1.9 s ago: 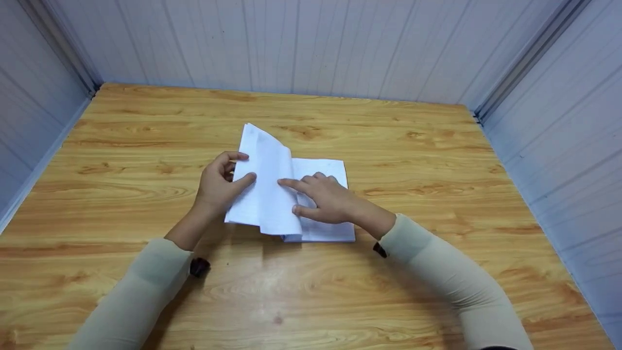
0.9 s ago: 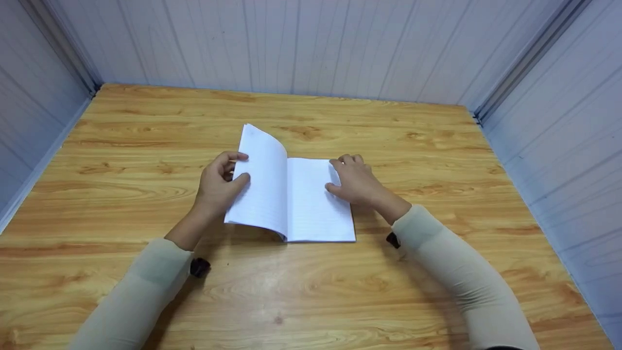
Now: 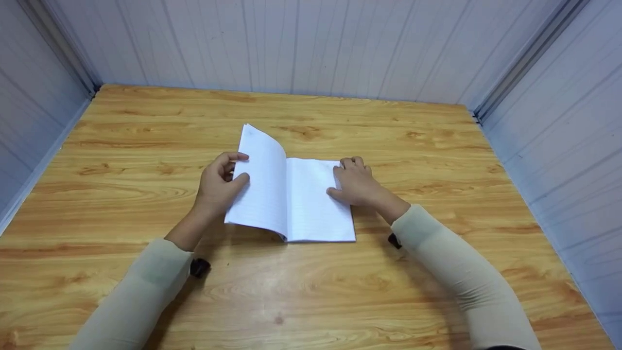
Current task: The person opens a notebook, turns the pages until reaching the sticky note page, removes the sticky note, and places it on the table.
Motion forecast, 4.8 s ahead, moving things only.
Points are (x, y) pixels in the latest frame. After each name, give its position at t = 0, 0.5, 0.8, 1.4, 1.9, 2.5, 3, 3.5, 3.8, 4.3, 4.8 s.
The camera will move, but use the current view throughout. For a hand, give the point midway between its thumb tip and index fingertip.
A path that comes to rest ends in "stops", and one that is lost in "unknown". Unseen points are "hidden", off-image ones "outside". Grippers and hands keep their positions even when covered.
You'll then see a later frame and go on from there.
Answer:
right hand: (327, 177) (326, 176) (326, 170) (335, 165) (311, 169) (292, 187) (283, 195) (281, 197) (303, 185) (330, 172) (330, 175)

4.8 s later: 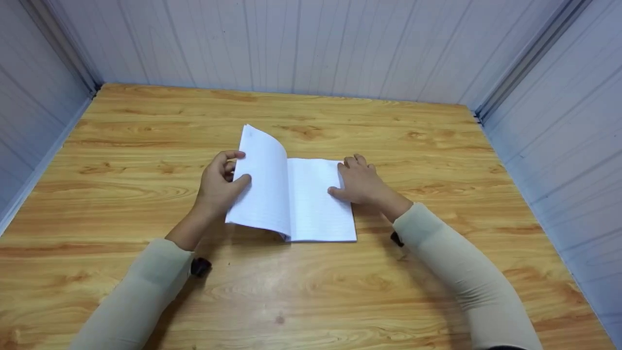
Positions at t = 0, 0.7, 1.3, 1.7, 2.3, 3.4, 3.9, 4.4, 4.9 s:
right hand: (331, 175) (330, 169) (329, 163) (309, 170) (293, 188) (320, 176) (330, 176) stops

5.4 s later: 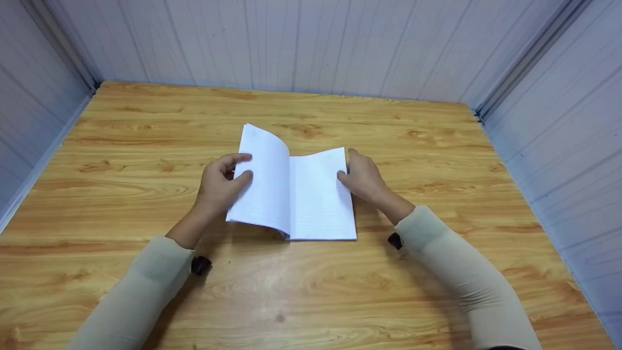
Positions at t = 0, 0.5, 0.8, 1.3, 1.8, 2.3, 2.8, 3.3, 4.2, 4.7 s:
right hand: (340, 159) (319, 162) (308, 169) (299, 185) (288, 195) (282, 197) (290, 186) (325, 173) stops

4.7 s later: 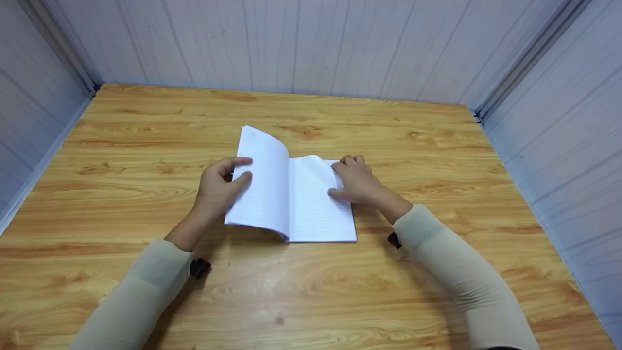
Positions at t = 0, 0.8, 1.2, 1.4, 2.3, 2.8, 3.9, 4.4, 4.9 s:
right hand: (327, 177) (332, 168) (342, 167) (339, 169) (341, 167) (333, 163) (305, 182) (298, 191) (289, 197)

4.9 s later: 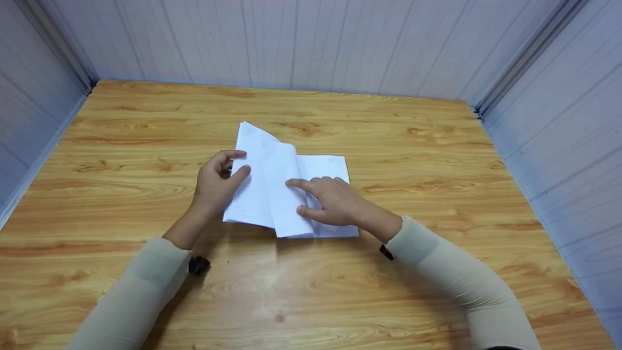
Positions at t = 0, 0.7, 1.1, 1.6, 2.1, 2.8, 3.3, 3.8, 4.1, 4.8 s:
right hand: (288, 195) (284, 200) (307, 184) (326, 174) stops

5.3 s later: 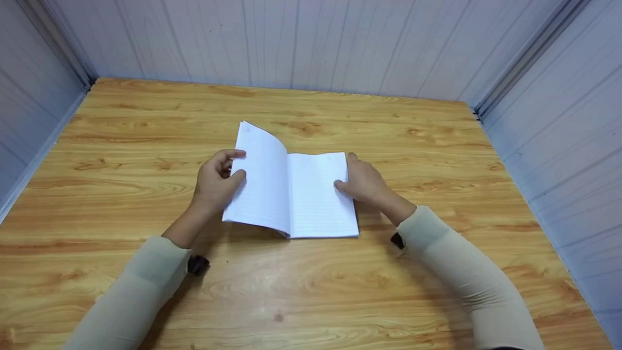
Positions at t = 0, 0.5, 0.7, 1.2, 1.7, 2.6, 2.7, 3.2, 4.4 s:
right hand: (339, 167) (328, 164) (321, 166) (307, 179) (299, 186) (283, 195) (282, 196) (279, 198) (302, 183)

